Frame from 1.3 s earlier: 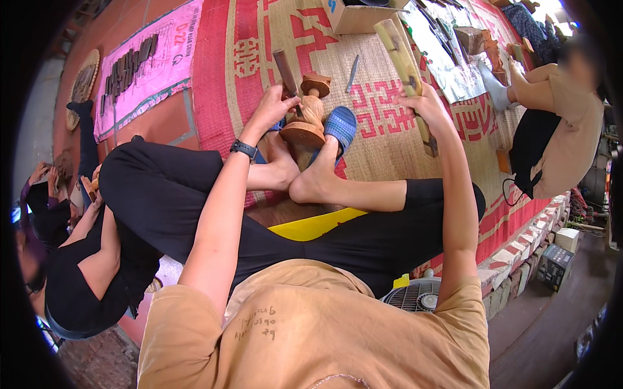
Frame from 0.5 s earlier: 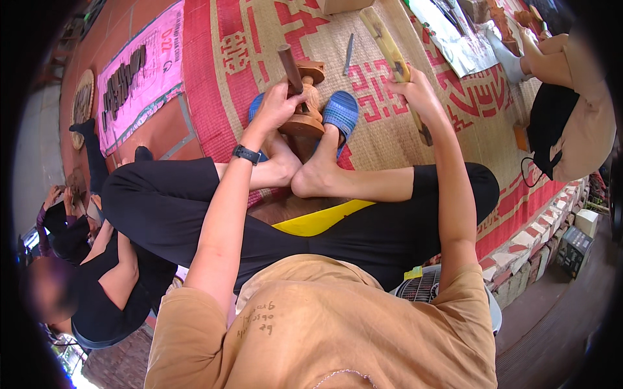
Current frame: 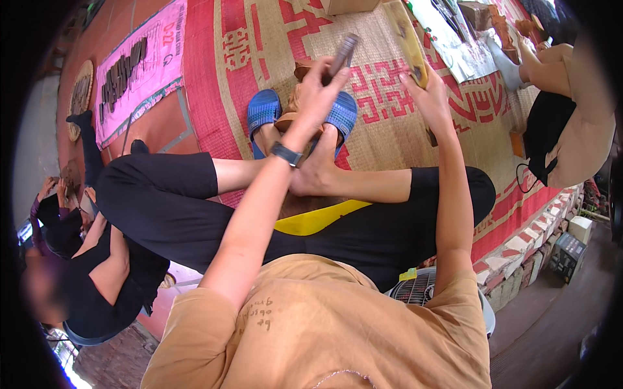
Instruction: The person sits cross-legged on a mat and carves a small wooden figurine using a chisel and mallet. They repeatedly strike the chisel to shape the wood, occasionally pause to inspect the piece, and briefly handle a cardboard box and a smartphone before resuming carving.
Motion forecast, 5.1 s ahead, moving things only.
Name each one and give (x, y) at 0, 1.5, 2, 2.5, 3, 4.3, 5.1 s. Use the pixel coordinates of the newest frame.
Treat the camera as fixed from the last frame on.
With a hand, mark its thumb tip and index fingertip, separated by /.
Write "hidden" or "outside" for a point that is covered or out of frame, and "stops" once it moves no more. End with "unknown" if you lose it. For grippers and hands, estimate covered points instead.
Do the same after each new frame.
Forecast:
chisel with dark wooden handle: (330, 72) (342, 90) (340, 89) (335, 83) (353, 89) (338, 87) (334, 87)
long yellowish wooden mallet stick: (418, 70) (406, 87) (410, 89) (415, 86) (412, 83) (403, 87) (405, 88)
left hand: (346, 71)/(343, 66) (364, 81)/(357, 77) (360, 81)/(351, 74) (352, 76)/(345, 71) (378, 83)/(368, 75) (359, 76)/(355, 75) (354, 73)/(348, 74)
right hand: (402, 77)/(407, 70) (400, 95)/(408, 86) (396, 97)/(402, 88) (405, 96)/(408, 87) (406, 95)/(410, 82) (400, 94)/(408, 87) (409, 99)/(409, 90)

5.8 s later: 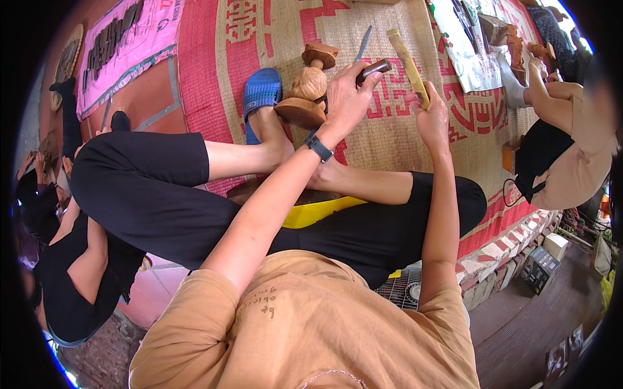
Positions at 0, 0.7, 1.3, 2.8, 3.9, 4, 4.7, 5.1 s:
chisel with dark wooden handle: (354, 82) (346, 74) (287, 63) (379, 88) (360, 87) (359, 87) (356, 82) (356, 81)
long yellowish wooden mallet stick: (420, 89) (416, 93) (417, 91) (429, 93) (422, 94) (421, 94) (411, 100) (417, 96)
left hand: (379, 74)/(369, 69) (363, 61)/(360, 63) (266, 43)/(280, 40) (398, 93)/(395, 79) (381, 88)/(377, 76) (380, 87)/(376, 76) (376, 79)/(371, 69) (376, 79)/(370, 68)

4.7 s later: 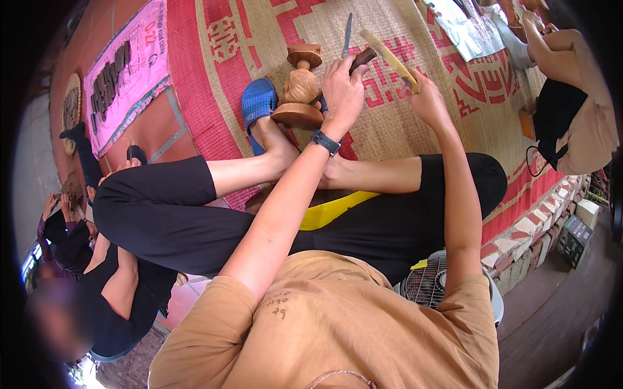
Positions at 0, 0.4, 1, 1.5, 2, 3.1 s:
chisel with dark wooden handle: (346, 74) (345, 73) (373, 87) (341, 67) (222, 84) (234, 78)
long yellowish wooden mallet stick: (409, 80) (414, 75) (413, 69) stops
left hand: (365, 66)/(358, 57) (365, 67)/(357, 57) (390, 92)/(383, 79) (355, 69)/(352, 64) (242, 81)/(226, 72) (239, 70)/(244, 76)
right hand: (406, 85)/(407, 76) (407, 82)/(407, 71) (410, 76)/(408, 61) stops

